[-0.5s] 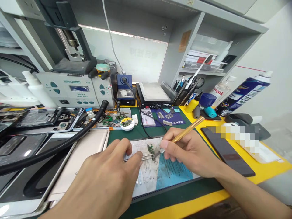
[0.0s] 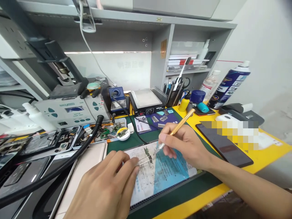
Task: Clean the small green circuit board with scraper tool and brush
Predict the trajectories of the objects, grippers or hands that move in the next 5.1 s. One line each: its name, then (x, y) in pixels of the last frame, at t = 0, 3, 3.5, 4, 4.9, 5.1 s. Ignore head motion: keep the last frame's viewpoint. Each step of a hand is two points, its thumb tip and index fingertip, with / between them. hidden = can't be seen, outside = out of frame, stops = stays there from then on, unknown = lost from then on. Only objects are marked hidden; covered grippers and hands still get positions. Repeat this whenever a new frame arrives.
gold-handled scraper knife: (176, 130) (184, 133) (182, 136) (184, 130) (181, 133) (182, 134)
right hand: (157, 136)/(164, 145) (164, 148)/(166, 146) (166, 141)/(159, 147) (162, 143)/(161, 149) (158, 148)/(162, 153) (158, 146)/(162, 152)

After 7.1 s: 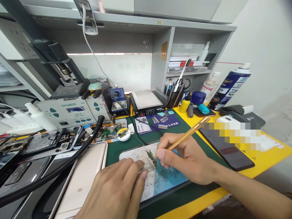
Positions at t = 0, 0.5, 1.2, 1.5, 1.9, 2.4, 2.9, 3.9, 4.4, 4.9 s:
gold-handled scraper knife: (182, 139) (181, 145) (181, 147) (181, 147) (181, 147) (181, 147) (185, 143) (182, 145) (177, 149) (172, 151)
metal tweezers: (143, 168) (143, 167) (145, 167) (144, 168) (144, 168) (144, 168) (143, 167) (132, 172) (133, 176) (131, 179)
small green circuit board: (152, 158) (151, 157) (152, 159) (151, 157) (151, 158) (151, 158) (152, 159) (143, 176) (144, 181) (145, 184)
left hand: (143, 172)/(146, 172) (142, 172)/(146, 172) (142, 173)/(144, 175) (142, 173)/(145, 175) (142, 174)/(146, 174) (142, 173)/(146, 172) (140, 173)/(146, 171) (126, 189)/(137, 173) (126, 186)/(132, 171) (131, 184)/(134, 177)
right hand: (156, 152)/(162, 161) (157, 145)/(159, 159) (156, 143)/(161, 165) (156, 143)/(160, 162) (156, 143)/(161, 164) (156, 143)/(159, 161) (161, 135)/(164, 157) (167, 153)/(159, 160) (161, 160)/(155, 164) (160, 160)/(154, 164)

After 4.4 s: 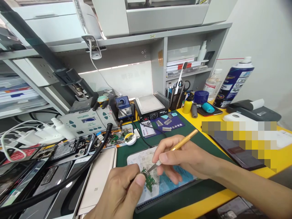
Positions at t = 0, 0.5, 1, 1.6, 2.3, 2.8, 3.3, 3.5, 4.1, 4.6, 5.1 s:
gold-handled scraper knife: (173, 150) (170, 151) (170, 152) (170, 150) (173, 144) (175, 147) (177, 155) (178, 157) (178, 158) (176, 156) (186, 142)
metal tweezers: (138, 175) (137, 178) (137, 179) (137, 177) (136, 174) (141, 161) (143, 163) (143, 163) (143, 164) (143, 163) (144, 165)
small green circuit board: (149, 180) (149, 183) (149, 184) (149, 180) (149, 175) (150, 165) (152, 155) (152, 156) (152, 156) (151, 155) (153, 157)
left hand: (133, 184)/(138, 172) (137, 182)/(140, 176) (139, 182)/(139, 187) (143, 175)/(135, 198) (144, 172)/(133, 193) (140, 167)/(145, 167) (142, 168)/(146, 164) (142, 169)/(147, 163) (143, 169)/(149, 162) (142, 168)/(148, 160) (144, 170)/(149, 165)
right hand: (159, 159)/(155, 164) (158, 160)/(154, 164) (158, 162)/(154, 167) (159, 158)/(154, 163) (159, 150)/(157, 156) (156, 167)/(145, 147) (152, 174)/(144, 150) (153, 175)/(144, 152) (153, 176)/(145, 153) (152, 175)/(144, 149) (161, 139)/(164, 151)

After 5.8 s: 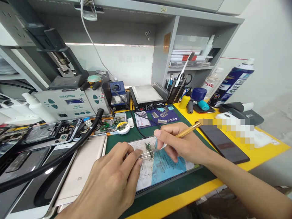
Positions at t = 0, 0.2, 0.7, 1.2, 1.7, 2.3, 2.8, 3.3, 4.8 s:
gold-handled scraper knife: (179, 136) (178, 138) (167, 124) (164, 129) (165, 130) (166, 130) stops
metal tweezers: (141, 156) (141, 156) (138, 155) (133, 158) stops
left hand: (140, 161)/(144, 153) (139, 160)/(143, 155) (138, 160)/(143, 157) (135, 160)/(142, 154) (137, 159)/(142, 157) (137, 160)/(142, 157) (139, 163)/(142, 158) (135, 164)/(138, 154) (135, 164)/(138, 155)
right hand: (152, 136)/(161, 152) (150, 141)/(161, 151) (150, 137)/(155, 141) (150, 142)/(154, 148) (150, 144)/(154, 149) (151, 143)/(154, 148) (152, 143)/(156, 146) (153, 143)/(154, 148) (149, 146)/(156, 146)

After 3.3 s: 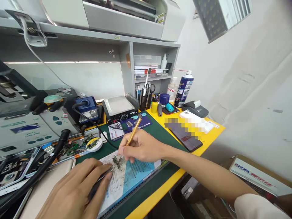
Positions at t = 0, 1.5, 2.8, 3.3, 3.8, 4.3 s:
right hand: (120, 153)/(122, 157) (114, 156)/(124, 154) (119, 149)/(125, 153) stops

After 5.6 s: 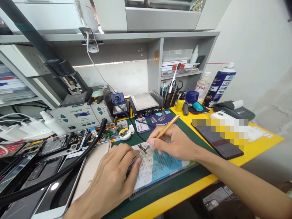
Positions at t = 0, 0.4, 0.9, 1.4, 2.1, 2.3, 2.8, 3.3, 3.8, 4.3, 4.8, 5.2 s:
gold-handled scraper knife: (163, 131) (164, 133) (164, 130) (165, 130) (160, 131) (161, 131) (162, 129) (164, 131) (164, 140) (162, 142) stops
metal tweezers: (136, 158) (136, 158) (137, 156) (137, 155) (137, 156) (137, 156) (137, 157) (136, 160) (133, 162) (131, 162) (130, 162) (127, 162)
small green circuit board: (143, 148) (143, 149) (144, 148) (146, 156) (147, 156) (146, 155) (146, 151) (146, 153) (142, 155) (141, 154) (140, 154) (137, 153)
left hand: (138, 160)/(141, 156) (138, 160)/(142, 156) (137, 159)/(142, 154) (136, 158)/(143, 158) (136, 158)/(143, 159) (136, 158)/(143, 157) (137, 161)/(142, 155) (140, 161)/(143, 158) (136, 163)/(140, 162) (135, 162)/(139, 161) (134, 162)/(137, 164) (131, 161)/(133, 163)
right hand: (149, 141)/(151, 146) (149, 142)/(152, 145) (148, 145)/(153, 144) (148, 142)/(151, 144) (148, 138)/(148, 145) (148, 135)/(148, 145) (149, 137)/(152, 145) (158, 125)/(159, 134) (158, 121)/(162, 135) (154, 134)/(162, 138) (158, 129)/(165, 137) (165, 143)/(164, 141)

